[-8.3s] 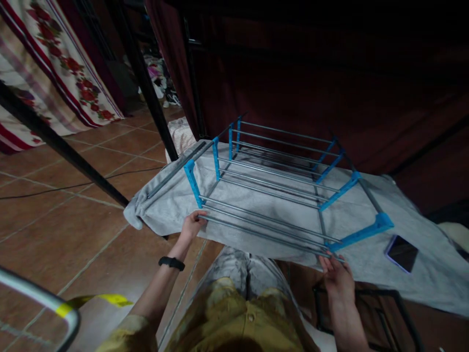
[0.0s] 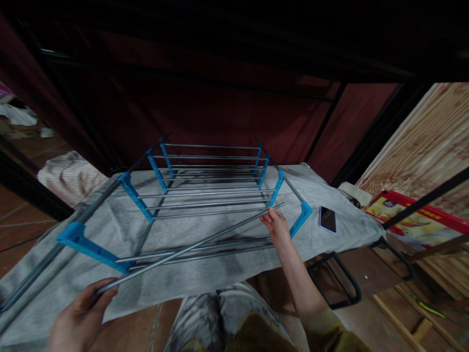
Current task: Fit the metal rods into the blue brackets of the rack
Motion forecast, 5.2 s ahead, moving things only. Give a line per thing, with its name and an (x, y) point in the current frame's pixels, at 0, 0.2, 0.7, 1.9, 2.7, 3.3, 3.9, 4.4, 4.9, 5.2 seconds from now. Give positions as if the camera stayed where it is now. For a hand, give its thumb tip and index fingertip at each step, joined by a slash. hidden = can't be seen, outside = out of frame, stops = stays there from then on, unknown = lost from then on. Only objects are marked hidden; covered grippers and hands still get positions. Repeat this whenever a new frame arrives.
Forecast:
gray metal rod: (205, 242) (203, 241) (213, 231) (217, 220) (217, 217) (208, 212) (210, 207) (210, 207) (217, 212) (226, 216)
left hand: (118, 285)/(115, 282) (118, 280)/(112, 272) (119, 254)/(115, 252) (137, 221)/(130, 220) (137, 217)/(131, 216) (141, 219)/(130, 215) (148, 226)/(139, 224) (150, 230)/(138, 226) (153, 217)/(144, 218) (164, 222)/(155, 218)
right hand: (270, 207)/(272, 213) (269, 207)/(270, 210) (270, 215)/(276, 218) (273, 217)/(276, 215) (277, 217)/(282, 214) (273, 207)/(279, 206) (272, 188)/(275, 194) (269, 189)/(272, 191) (274, 206)/(276, 205) (278, 214)/(280, 209)

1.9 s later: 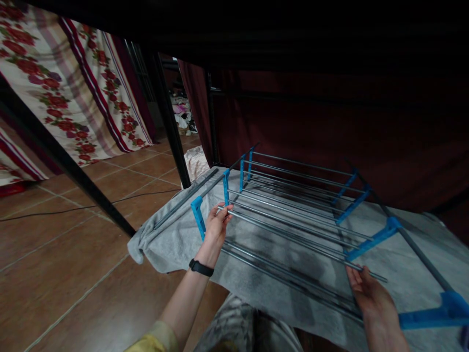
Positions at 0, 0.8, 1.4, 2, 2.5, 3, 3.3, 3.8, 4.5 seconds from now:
gray metal rod: (287, 238) (287, 234) (280, 225) (284, 221) (284, 221) (287, 229) (294, 237) (297, 239) (296, 241)
left hand: (228, 208)/(224, 205) (228, 204)/(225, 202) (228, 207)/(223, 200) (229, 214)/(225, 210) (229, 218)/(224, 210) (235, 209)/(229, 207) (241, 216)/(236, 210) (234, 221)/(238, 220) (236, 222)/(239, 222)
right hand: (359, 271)/(366, 271) (367, 274)/(377, 276) (366, 259)/(377, 262) (376, 234)/(378, 244) (369, 233)/(372, 237) (365, 257)/(370, 257) (368, 271)/(375, 266) (372, 277)/(377, 268) (369, 277)/(375, 267)

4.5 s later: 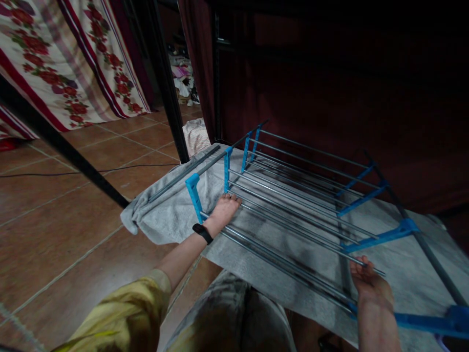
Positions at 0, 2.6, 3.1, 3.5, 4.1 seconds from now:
gray metal rod: (295, 230) (286, 210) (293, 203) (294, 201) (301, 192)
left hand: (234, 205)/(237, 205) (225, 195)/(221, 190) (225, 192)/(226, 189) (225, 186)/(229, 184) (229, 164)/(231, 161)
right hand: (362, 271)/(370, 263) (366, 230)/(371, 233) (378, 219)/(382, 223) (380, 220)/(385, 223) (375, 222)/(381, 226)

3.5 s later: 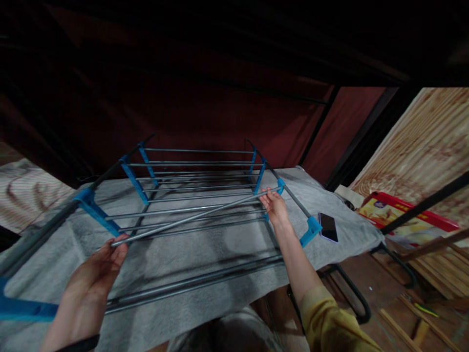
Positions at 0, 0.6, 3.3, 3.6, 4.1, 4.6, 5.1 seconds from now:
gray metal rod: (205, 213) (208, 201) (212, 197) (211, 196) (196, 197) stops
left hand: (109, 247)/(112, 241) (88, 219)/(89, 214) (102, 203)/(85, 204) (101, 203)/(83, 207) (103, 201)/(88, 207) (101, 199)/(87, 207) (101, 210)/(84, 211)

